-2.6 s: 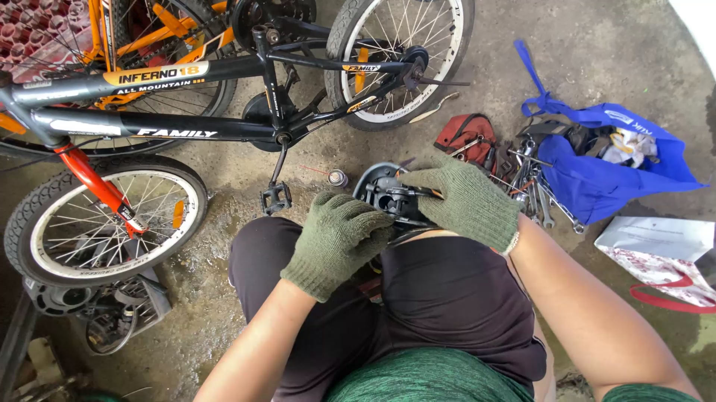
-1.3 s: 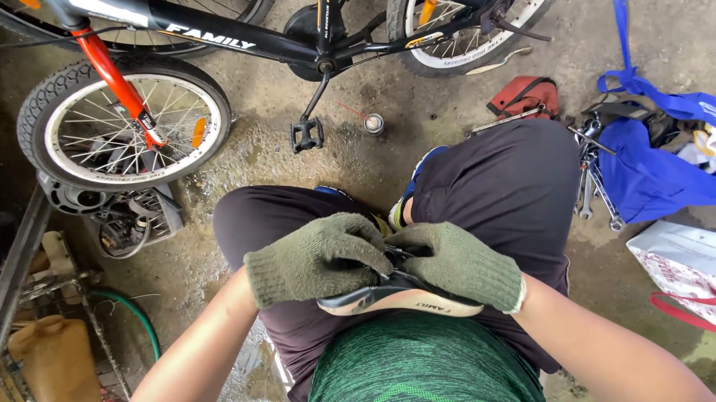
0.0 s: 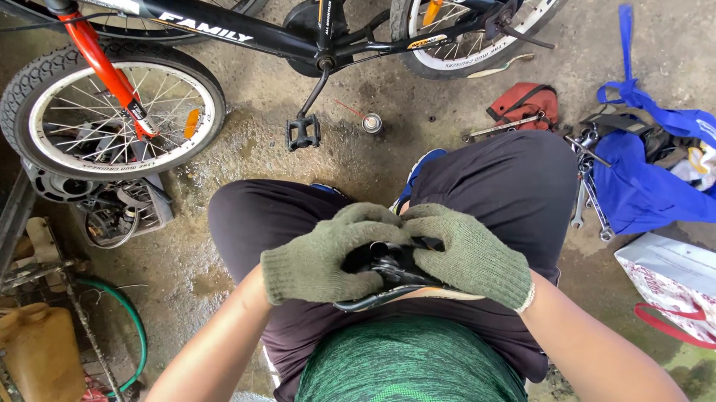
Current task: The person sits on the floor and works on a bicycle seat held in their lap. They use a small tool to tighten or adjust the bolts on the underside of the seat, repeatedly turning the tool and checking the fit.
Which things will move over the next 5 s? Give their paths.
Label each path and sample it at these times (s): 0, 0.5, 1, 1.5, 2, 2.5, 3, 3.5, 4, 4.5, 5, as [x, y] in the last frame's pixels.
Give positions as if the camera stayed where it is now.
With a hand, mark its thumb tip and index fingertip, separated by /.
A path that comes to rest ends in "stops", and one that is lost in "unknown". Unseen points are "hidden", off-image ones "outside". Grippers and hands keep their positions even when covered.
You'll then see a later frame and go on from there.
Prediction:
black and cream bicycle seat: [397, 277] [397, 294] [395, 299] [391, 301] [391, 303] [390, 303] [390, 303] [391, 305] [391, 306] [396, 302] [384, 259]
left hand: [382, 284]/[404, 239] [389, 306]/[404, 229] [392, 295]/[398, 239] [390, 308]/[399, 249] [389, 306]/[393, 247] [385, 315]/[394, 244] [381, 313]/[394, 245] [380, 315]/[392, 248] [378, 322]/[396, 248] [385, 319]/[402, 238] [380, 282]/[388, 203]
right hand: [412, 250]/[393, 225] [415, 269]/[388, 246] [391, 297]/[391, 243] [378, 296]/[383, 249] [398, 309]/[388, 254] [400, 310]/[386, 256] [407, 318]/[391, 263] [406, 314]/[391, 266] [405, 315]/[392, 264] [410, 316]/[397, 266] [395, 271]/[384, 218]

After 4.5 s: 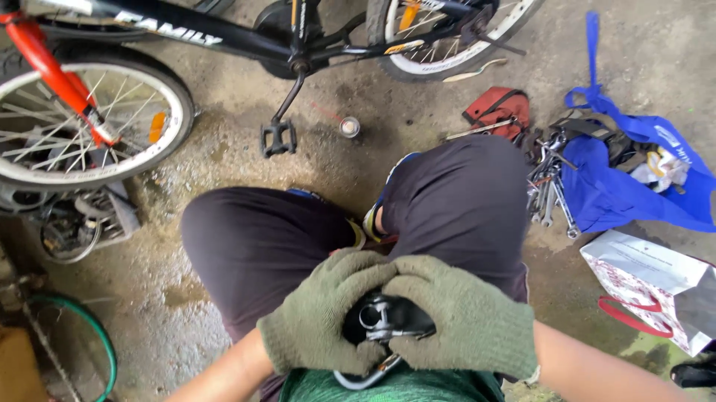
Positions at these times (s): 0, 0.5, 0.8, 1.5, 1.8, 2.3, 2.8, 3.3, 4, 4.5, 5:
black and cream bicycle seat: [387, 329] [375, 287] [361, 209] [328, 131] [322, 132] [343, 141] [368, 152] [398, 165] [422, 225] [433, 228] [434, 226]
small metal nut: [442, 140] [442, 140] [442, 140] hidden hidden hidden hidden hidden [439, 251] hidden hidden
left hand: [377, 347]/[392, 266] [369, 308]/[376, 228] [336, 243]/[329, 165] [307, 161]/[301, 108] [305, 163]/[295, 115] unknown
right hand: [401, 341]/[387, 291] [386, 299]/[373, 246] [517, 77]/[481, 87] [385, 150]/[385, 137] [396, 148]/[398, 138] [397, 136]/[401, 135] [404, 118]/[410, 116] [494, 225]/[488, 234] [428, 280]/[439, 250] [434, 273]/[450, 250] [427, 256]/[451, 239]

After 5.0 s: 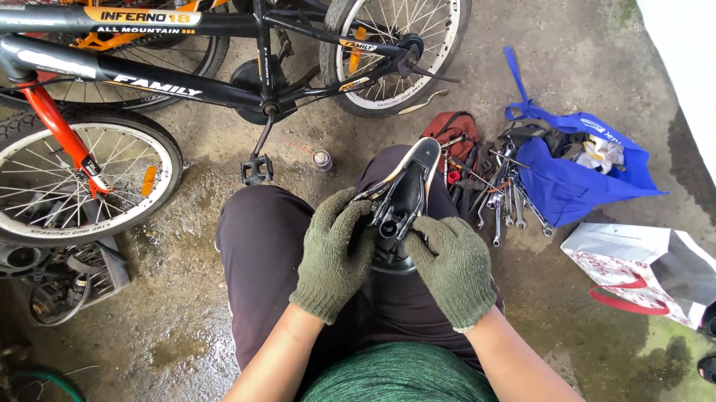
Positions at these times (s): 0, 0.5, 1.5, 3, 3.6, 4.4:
left hand: [370, 232]/[369, 204] [373, 228]/[369, 192] [370, 242]/[369, 206] [373, 246]/[371, 212] [376, 242]/[372, 210] [378, 236]/[373, 211]
right hand: [399, 238]/[416, 218] [406, 224]/[411, 216] [391, 264]/[404, 250] [405, 262]/[405, 256] [439, 248]/[433, 233] [424, 249]/[426, 234]

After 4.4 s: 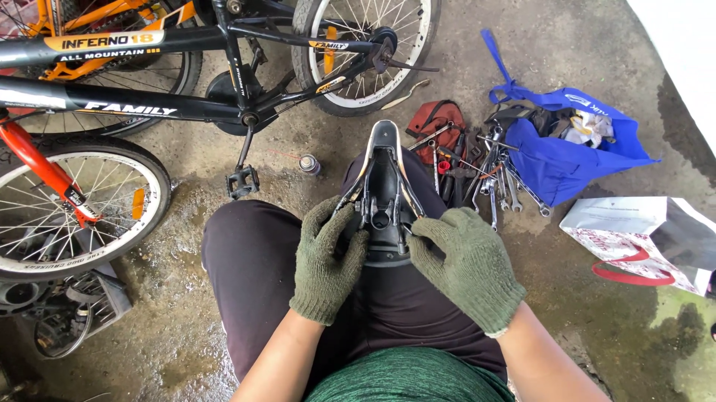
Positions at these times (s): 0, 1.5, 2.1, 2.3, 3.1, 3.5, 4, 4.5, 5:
black and cream bicycle seat: [381, 199] [384, 200] [389, 200] [387, 200] [329, 170] [323, 179] [325, 177] [330, 185] [332, 186]
left hand: [365, 233]/[357, 209] [365, 234]/[356, 206] [365, 241]/[361, 207] [366, 241]/[355, 204] [311, 212]/[292, 187] [315, 221]/[296, 188] [310, 215]/[289, 182] [318, 216]/[300, 184] [318, 216]/[301, 186]
right hand: [413, 241]/[412, 226] [407, 242]/[413, 229] [397, 259]/[399, 244] [413, 236]/[428, 213] [357, 208]/[366, 177] [332, 229]/[347, 216] [339, 226]/[337, 219] [368, 194]/[369, 185] [363, 209]/[372, 201]

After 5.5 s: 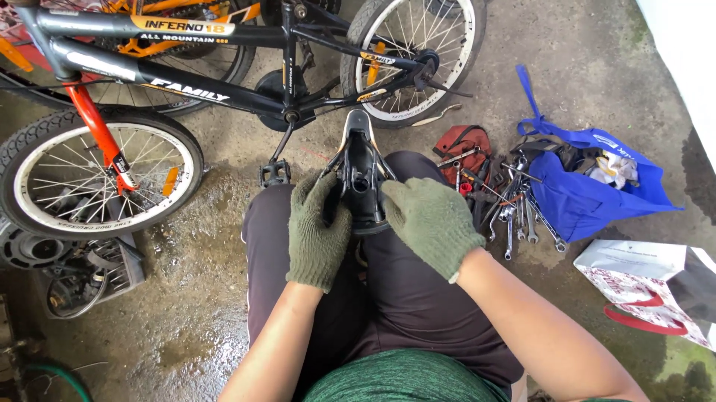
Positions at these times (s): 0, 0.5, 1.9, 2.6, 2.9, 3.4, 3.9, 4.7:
black and cream bicycle seat: [359, 176] [371, 155] [357, 173] [359, 175] [360, 178] [365, 178] [376, 180] [380, 190]
left hand: [345, 209]/[336, 174] [352, 209]/[360, 173] [335, 207]/[333, 167] [339, 206]/[336, 167] [340, 205]/[337, 167] [345, 199]/[339, 162] [353, 197]/[350, 162] [358, 197]/[358, 164]
right hand: [385, 203]/[385, 189] [392, 204]/[396, 182] [380, 200]/[383, 189] [383, 200]/[382, 187] [385, 195]/[382, 184] [393, 187]/[384, 179] [403, 189]/[399, 180] [405, 186]/[398, 175]

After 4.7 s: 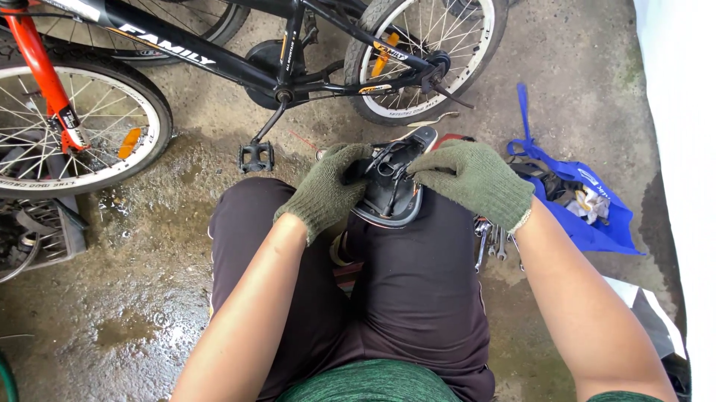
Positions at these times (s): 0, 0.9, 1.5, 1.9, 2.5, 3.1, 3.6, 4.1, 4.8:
black and cream bicycle seat: [392, 181] [414, 235] [423, 272] [417, 270] [401, 264] [401, 206] [416, 183] [415, 184] [410, 185]
small metal nut: hidden hidden hidden hidden hidden hidden hidden [442, 199] [426, 191]
left hand: [366, 185]/[371, 150] [400, 230]/[414, 206] [405, 267]/[417, 245] [402, 264]/[416, 245] [382, 264]/[400, 241] [381, 217]/[385, 188] [394, 208]/[386, 175] [391, 201]/[383, 176] [385, 209]/[386, 179]
right hand: [421, 181]/[414, 168] [455, 227]/[447, 211] [467, 259]/[459, 250] [465, 265]/[444, 250] [450, 241]/[427, 229] [443, 171]/[444, 140] [465, 185]/[469, 158] [438, 210]/[445, 188] [427, 197]/[429, 179]

